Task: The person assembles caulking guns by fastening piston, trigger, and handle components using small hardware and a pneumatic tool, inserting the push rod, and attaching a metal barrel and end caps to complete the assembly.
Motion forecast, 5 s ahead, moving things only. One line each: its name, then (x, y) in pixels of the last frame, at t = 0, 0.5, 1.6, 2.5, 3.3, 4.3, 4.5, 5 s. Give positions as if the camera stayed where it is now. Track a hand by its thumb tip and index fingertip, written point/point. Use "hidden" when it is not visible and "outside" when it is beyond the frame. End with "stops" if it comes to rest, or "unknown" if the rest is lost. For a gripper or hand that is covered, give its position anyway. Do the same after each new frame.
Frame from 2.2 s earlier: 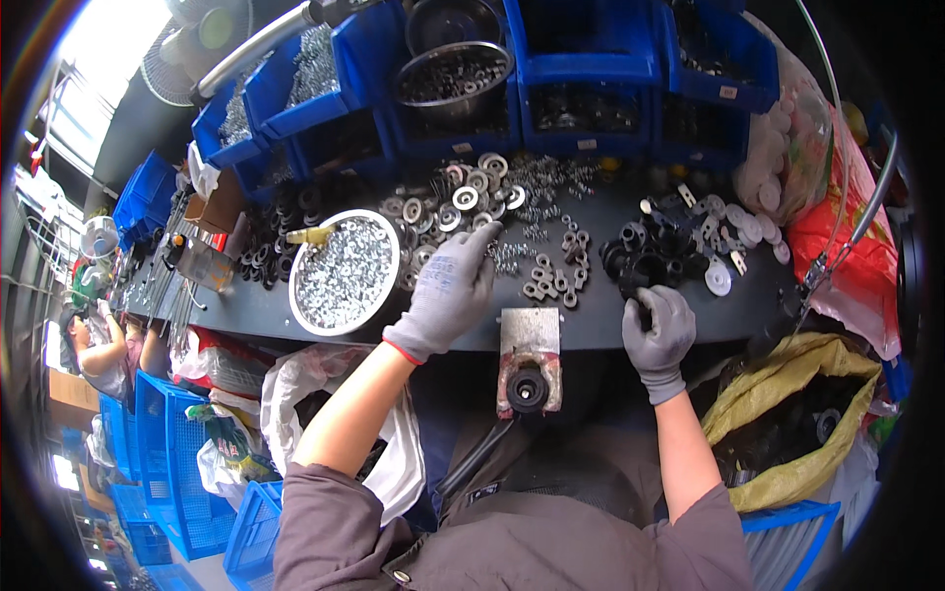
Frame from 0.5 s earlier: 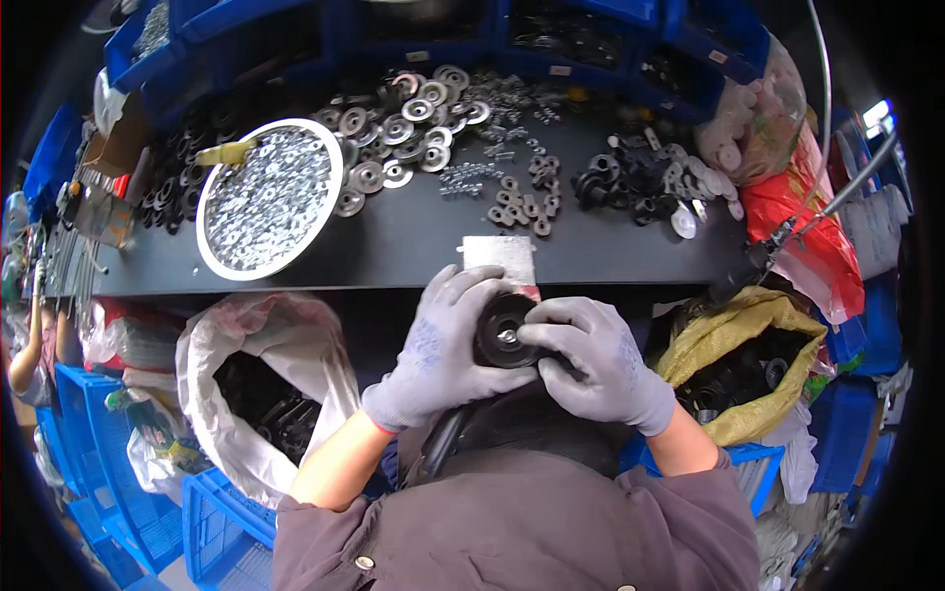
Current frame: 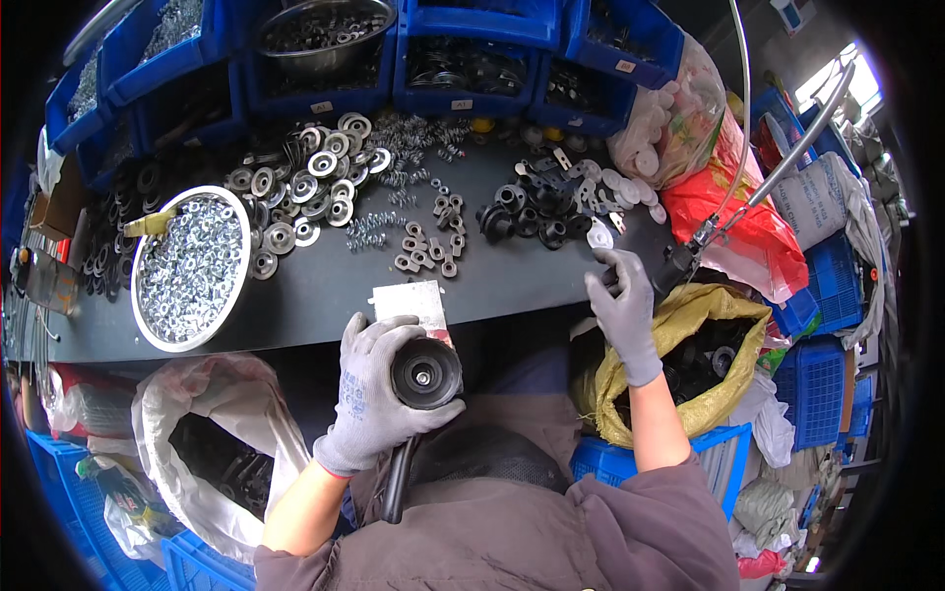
black round end cup: (425, 374) (427, 376) (445, 376) (416, 375) (442, 370) (448, 372) stops
black perforated screw cap: (496, 225) (500, 224) (454, 374) (409, 375) (448, 366) (458, 369) stops
black pneumatic driver: (667, 272) (667, 272) (667, 272) (667, 272) (650, 315) (586, 403) (568, 393) (495, 365)
left hand: (452, 409)/(423, 332) (454, 412)/(424, 330) (465, 402)/(441, 330) (445, 411)/(419, 337) (464, 406)/(441, 333) stops
right hand: (589, 279)/(595, 256) (506, 245)/(512, 215) (451, 398)/(443, 378) (621, 275)/(685, 265) (633, 324)/(639, 273) (573, 423)/(619, 288) (548, 408)/(593, 266) (469, 396)/(468, 249)

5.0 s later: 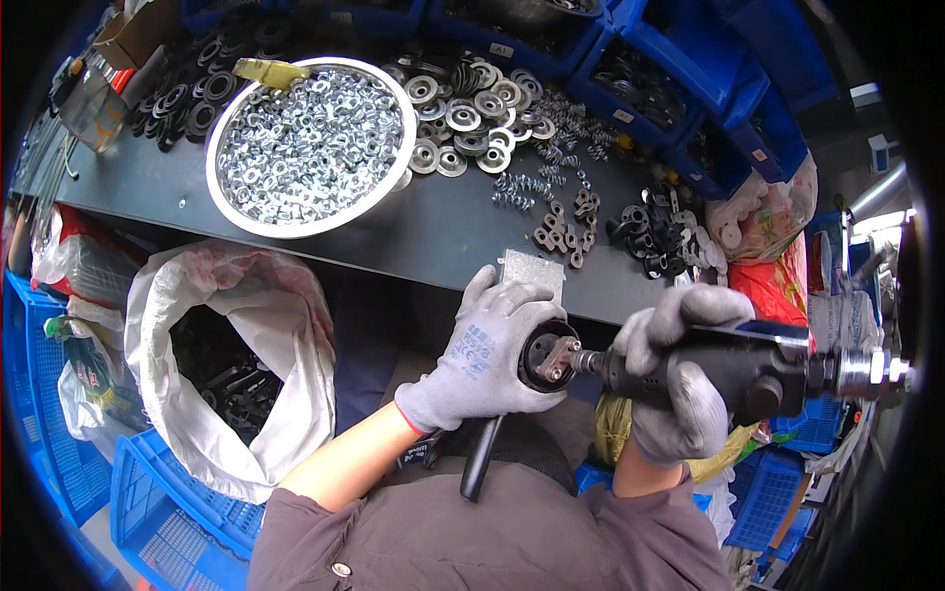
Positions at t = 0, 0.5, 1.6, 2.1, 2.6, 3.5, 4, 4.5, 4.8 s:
black round end cup: (551, 356) (552, 355) (553, 359) (563, 363) (574, 364) (584, 344) (589, 343) (606, 376) (606, 376)
black perforated screw cap: (546, 356) (548, 358) (534, 349) (533, 347) (526, 348) (534, 361) (535, 361) (544, 356) (544, 356)
black pneumatic driver: (716, 372) (717, 368) (730, 367) (770, 402) (720, 346) stops
left hand: (554, 393)/(563, 321) (554, 395)/(564, 320) (542, 388)/(550, 307) (535, 382)/(541, 306) (530, 395)/(518, 288) (533, 405)/(546, 329) (529, 403)/(550, 328) (499, 343)/(509, 257) (336, 147)/(331, 135)
right hand: (675, 392)/(702, 272) (690, 393)/(701, 288) (630, 343)/(657, 291) (734, 365)/(756, 306) (676, 359)/(696, 351) unknown

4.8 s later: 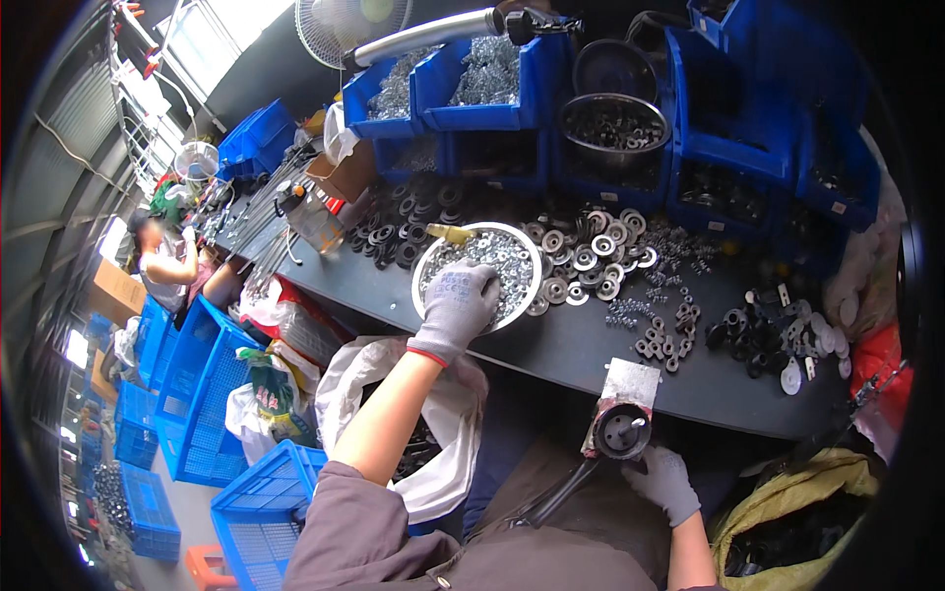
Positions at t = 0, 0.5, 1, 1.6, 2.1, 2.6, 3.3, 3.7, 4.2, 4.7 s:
metal push rod: (638, 423) (632, 420) (632, 420) (645, 418) (642, 426) (637, 427) (637, 427) (639, 428) (634, 427) (604, 408)
small silver flange nut: hidden (611, 398) (641, 448) (662, 417) (652, 428) (644, 430) (637, 431) (641, 433) (634, 432) (582, 403)
left hand: (496, 281)/(493, 273) (600, 378)/(608, 388) (628, 424)/(640, 441) (634, 438)/(648, 413) (636, 442)/(642, 427) (633, 443)/(641, 427) (633, 441)/(636, 427) (634, 441)/(638, 431) (634, 440)/(635, 429) (603, 424)/(608, 423)
right hand: (624, 472)/(636, 455) (687, 455)/(701, 430) (621, 469)/(640, 430) (651, 428)/(657, 409) (638, 437)/(643, 413) (630, 438)/(640, 411) (627, 446)/(643, 405) (703, 435)/(671, 409) (677, 438)/(666, 404) (613, 451)/(630, 381)

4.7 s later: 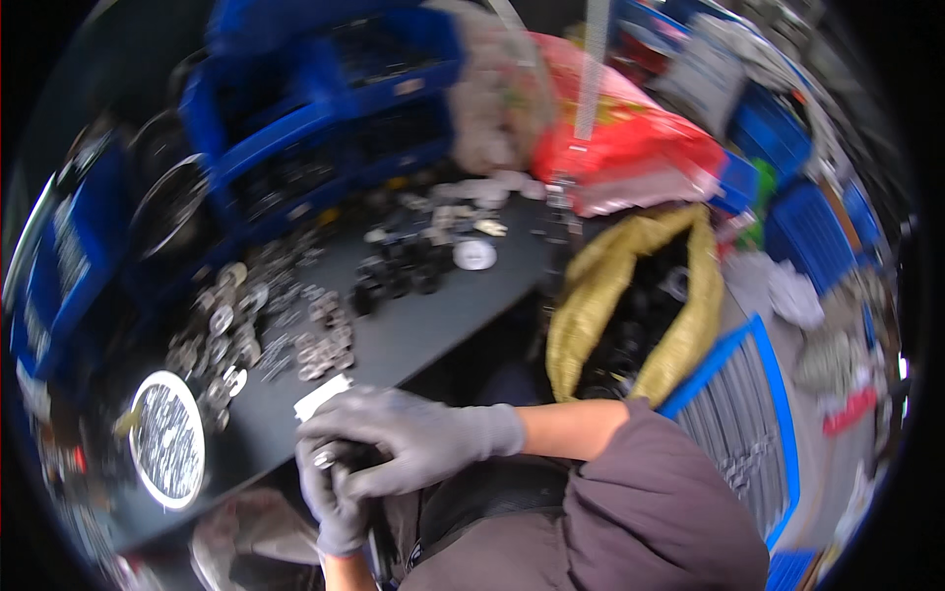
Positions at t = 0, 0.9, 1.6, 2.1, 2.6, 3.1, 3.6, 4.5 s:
metal push rod: (322, 458) (360, 439) (336, 453) (336, 453) (336, 453) (336, 453) (364, 436) (379, 433)
white plastic piston disc: (474, 254) hidden (386, 364) (337, 453) (343, 448) (337, 456) (362, 437) (367, 442)
small silver flange nut: (322, 458) (376, 428) (363, 434) hidden hidden hidden hidden hidden
small silver flange nut: hidden hidden hidden hidden hidden (336, 454) (364, 436) (379, 433)
left hand: (343, 463)/(351, 455) (380, 457)/(367, 433) (175, 429)/(170, 426) (197, 440)/(195, 424) (341, 477)/(335, 461) (311, 493)/(283, 455) (381, 471)/(350, 435) (376, 460)/(371, 430)
right hand: (357, 486)/(306, 427) (494, 261)/(495, 231) (393, 391)/(380, 348) (362, 487)/(313, 427) (354, 481)/(313, 419) (391, 418)/(387, 410) (372, 400)/(349, 386) (363, 479)/(327, 404)

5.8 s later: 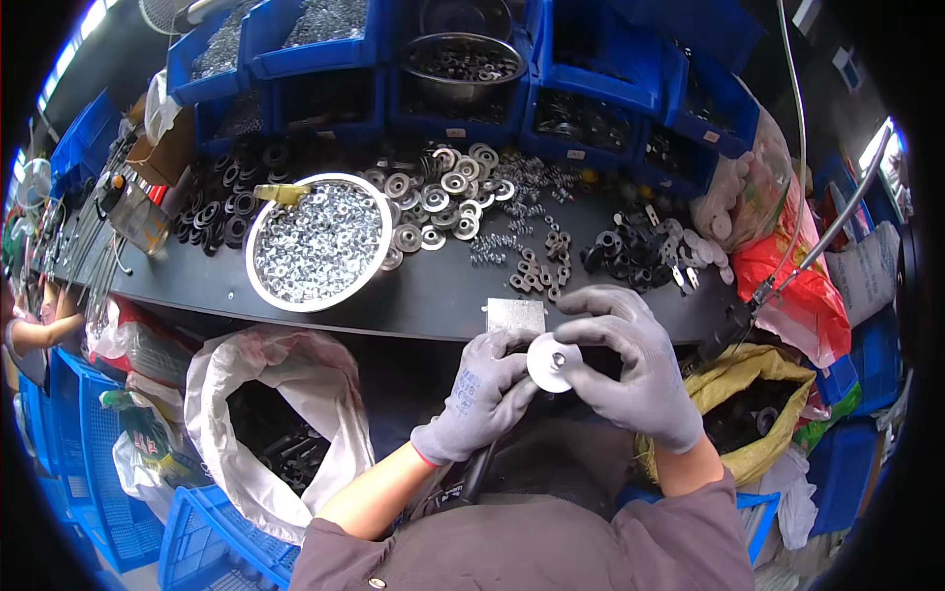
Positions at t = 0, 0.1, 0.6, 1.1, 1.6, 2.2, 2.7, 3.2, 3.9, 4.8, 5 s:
white plastic piston disc: (554, 362) (551, 362) (571, 352) (558, 364) (557, 368) (561, 369) (560, 363) stops
small silver flange nut: (560, 359) (565, 353) (586, 331) (574, 345) (560, 360) (560, 361) (560, 361) (558, 361) (562, 359) (563, 360) (579, 364)
left hand: (542, 383)/(552, 356) (540, 380)/(546, 357) (548, 378)/(550, 354) (545, 384)/(554, 356) (545, 387)/(557, 353) (546, 383)/(557, 357) (565, 411)/(545, 316) (571, 400)/(559, 325) (572, 399)/(558, 324) (558, 407)/(532, 313) (540, 403)/(540, 336)
right hand: (570, 368)/(564, 339) (570, 372)/(569, 345) (592, 343)/(595, 324) (572, 378)/(570, 358) (567, 376)/(567, 349) (581, 377)/(555, 351) (571, 370)/(571, 347) (573, 372)/(566, 350) (576, 370)/(574, 343) (584, 375)/(573, 342) (586, 372)/(594, 306)

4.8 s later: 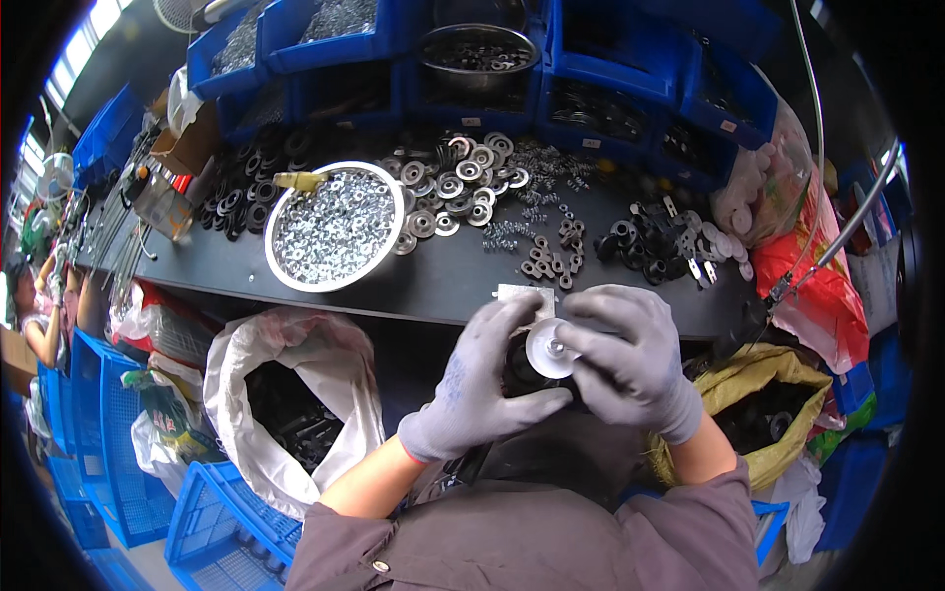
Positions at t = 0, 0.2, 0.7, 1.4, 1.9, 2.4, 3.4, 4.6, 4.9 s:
left hand: (558, 397)/(535, 301) (539, 392)/(539, 323) (525, 359)/(553, 344) (516, 369)/(546, 343) (507, 401)/(546, 320) (516, 409)/(524, 314) (312, 256)/(303, 241) (392, 242)/(400, 225) (522, 369)/(545, 348)
right hand: (584, 366)/(572, 332) (586, 363)/(596, 296) (542, 390)/(552, 313) (548, 391)/(542, 315) (597, 383)/(592, 340) (591, 371)/(586, 308) (599, 276)/(592, 250) (546, 391)/(550, 316) (545, 390)/(546, 318)

